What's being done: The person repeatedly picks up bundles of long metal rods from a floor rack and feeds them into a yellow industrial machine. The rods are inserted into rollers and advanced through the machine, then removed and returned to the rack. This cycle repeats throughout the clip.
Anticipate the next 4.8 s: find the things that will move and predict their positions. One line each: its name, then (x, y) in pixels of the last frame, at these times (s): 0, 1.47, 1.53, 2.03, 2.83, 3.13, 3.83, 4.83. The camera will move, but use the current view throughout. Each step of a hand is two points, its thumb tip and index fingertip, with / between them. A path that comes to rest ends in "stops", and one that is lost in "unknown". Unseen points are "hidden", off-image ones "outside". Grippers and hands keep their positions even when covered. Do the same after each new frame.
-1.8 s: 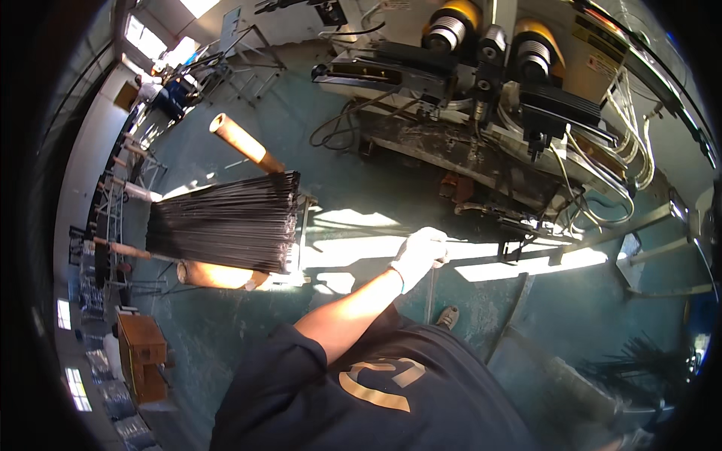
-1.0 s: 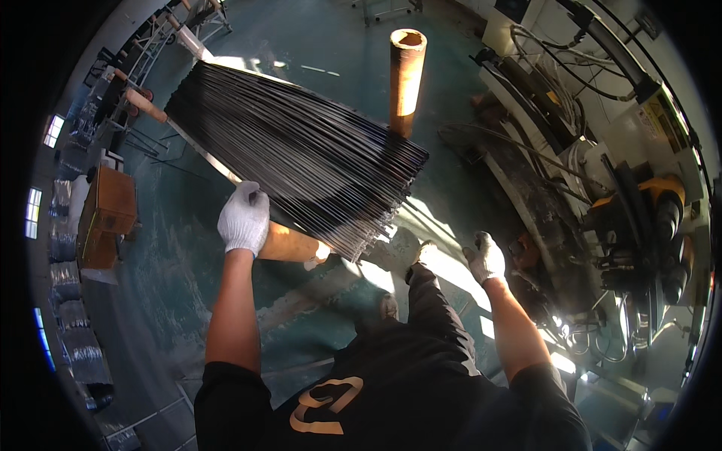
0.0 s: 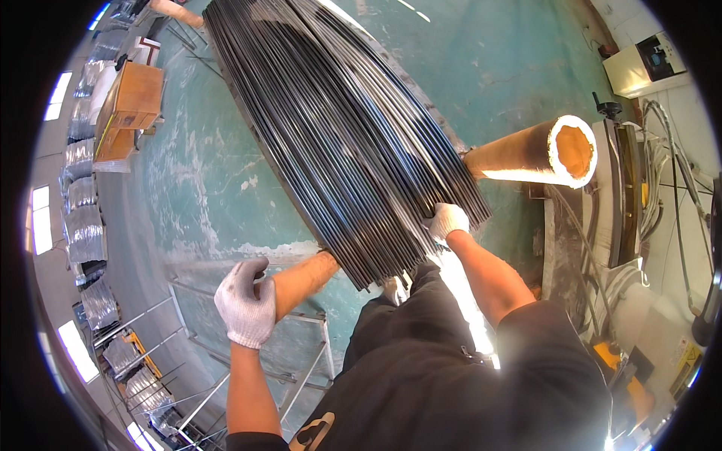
bundle of black metal rods: (378, 141) (398, 239) (394, 256) (426, 307) (510, 407) (519, 439) (585, 438) (588, 418)
left hand: (263, 281)/(262, 264) (385, 274)/(391, 276) (380, 282)/(386, 282) (418, 264)/(428, 262) (511, 343)/(511, 351) (557, 364)/(560, 375) (677, 326)/(679, 322) (668, 279)/(665, 284)
right hand: (427, 221)/(434, 218) (449, 356)/(459, 353) (449, 343)/(456, 339) (463, 446)/(469, 447) outside outside outside/(563, 449) (578, 424)/(579, 418)

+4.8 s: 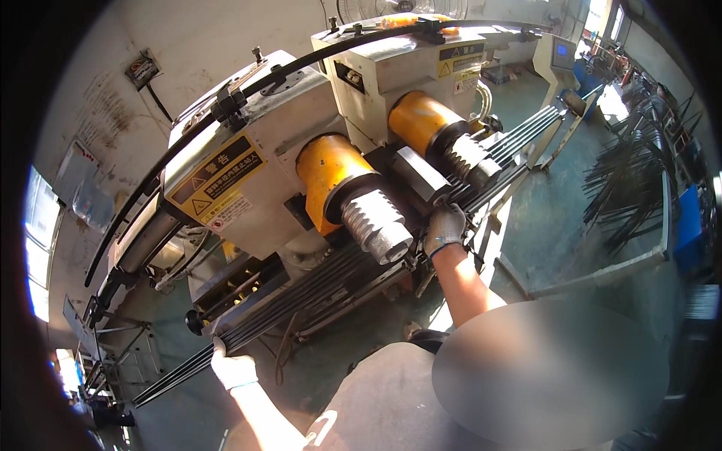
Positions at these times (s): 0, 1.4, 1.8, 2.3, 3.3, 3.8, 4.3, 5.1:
bundle of black metal rods: (412, 223) (401, 229) (387, 231) (360, 250) (422, 216) (422, 216) (422, 216) (422, 207)
left hand: (213, 337)/(219, 326) (206, 353)/(210, 340) (165, 386)/(166, 376) (153, 383)/(153, 374) (213, 397)/(219, 380) (284, 348)/(280, 343) (286, 335)/(284, 322) (160, 337)/(168, 315)
right hand: (439, 197)/(432, 204) (457, 278)/(458, 287) (457, 315)/(461, 324) (453, 330)/(455, 336) (446, 312)/(451, 318) (449, 283)/(451, 287) (451, 281)/(455, 283) (445, 188)/(431, 195)

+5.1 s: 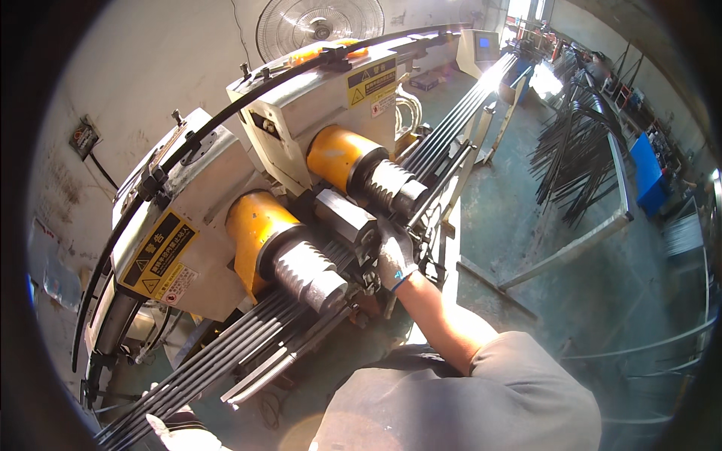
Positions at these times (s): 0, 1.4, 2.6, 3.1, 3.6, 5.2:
bundle of black metal rods: (355, 242) (349, 229) (352, 241) (323, 248) (325, 260) (634, 235)
left hand: (147, 417)/(148, 395) (144, 157)/(134, 125) (126, 123)/(141, 120) unknown
right hand: (376, 216)/(364, 227) (349, 221)/(348, 205) (349, 232)/(343, 213) (338, 232)/(333, 218) (341, 229)/(341, 225) (637, 209)/(636, 209)

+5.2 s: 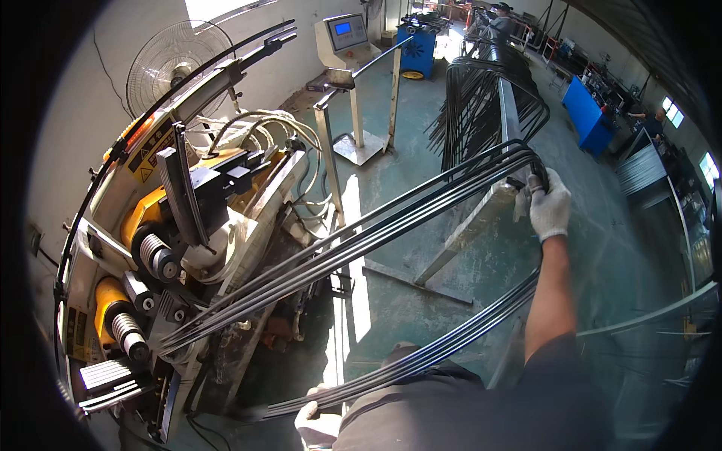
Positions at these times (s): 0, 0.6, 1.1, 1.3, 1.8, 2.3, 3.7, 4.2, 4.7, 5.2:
bundle of black metal rods: hidden hidden hidden hidden hidden outside outside outside (180, 413) (164, 352)
left hand: (310, 398)/(310, 385) (361, 382)/(352, 378) outside unknown
right hand: (535, 174)/(536, 174) (506, 126)/(514, 112) (382, 368)/(374, 358) (331, 407)/(327, 394) outside outside (347, 406)/(343, 389) (320, 311)/(314, 309) (216, 313)/(213, 306) (180, 308)/(176, 298)

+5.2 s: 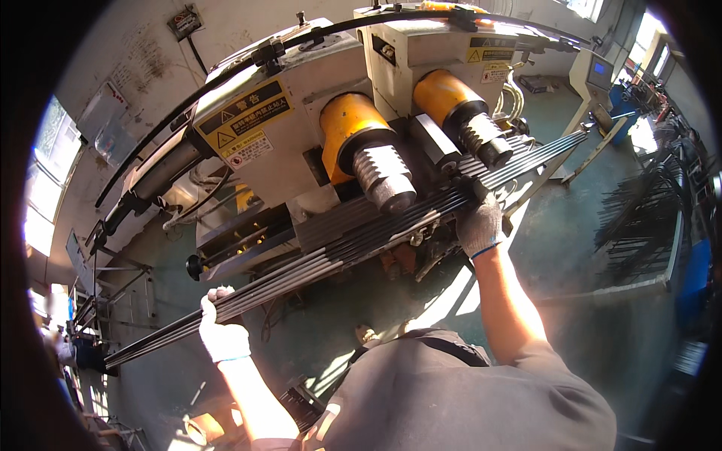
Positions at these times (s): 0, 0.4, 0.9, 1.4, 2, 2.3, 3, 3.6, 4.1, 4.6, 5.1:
bundle of black metal rods: (412, 219) (427, 196) (413, 190) (442, 197) (423, 181) (419, 188) (452, 193) (444, 177) stops
left hand: (202, 298)/(211, 295) (239, 256)/(251, 248) (206, 282)/(210, 273) (212, 272)/(220, 262) (235, 265)/(240, 256) (170, 298)/(175, 289) (138, 322)/(146, 312) (225, 322)/(236, 309) (226, 285)/(227, 273) (207, 281)/(221, 273) (115, 230)/(130, 218)
right hand: (460, 192)/(457, 180) (456, 170)/(449, 173) (444, 164)/(433, 172) (474, 214)/(463, 220) (450, 250)/(448, 257) (466, 284)/(466, 295) (449, 306)/(450, 312) (465, 283)/(462, 279) (446, 250)/(447, 250) (474, 184)/(465, 179) (462, 160)/(449, 164)

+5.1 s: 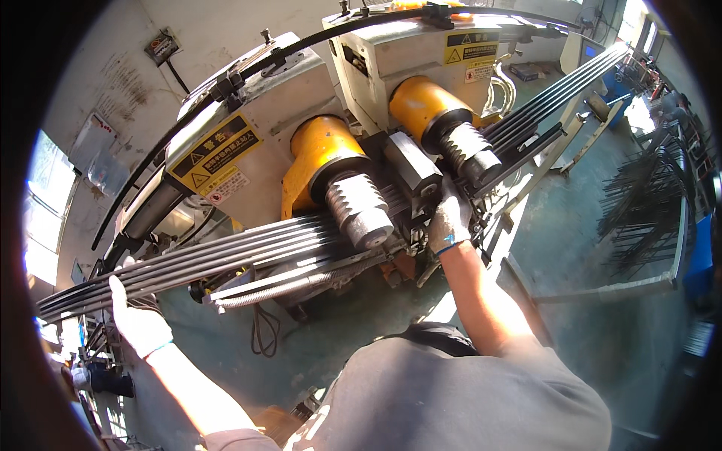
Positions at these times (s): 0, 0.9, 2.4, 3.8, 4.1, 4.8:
bundle of black metal rods: (420, 194) (419, 193) (417, 194) (416, 183) (419, 177) hidden
left hand: (111, 278)/(124, 264) (225, 52)/(238, 29) (249, 15)/(227, 23) (238, 80)/(247, 78) (247, 80)/(251, 81) outside
right hand: (446, 173)/(432, 179) (429, 185)/(429, 155) (430, 174)/(426, 167) (425, 184)/(418, 185) (424, 182)/(418, 184) (368, 402)/(354, 386)

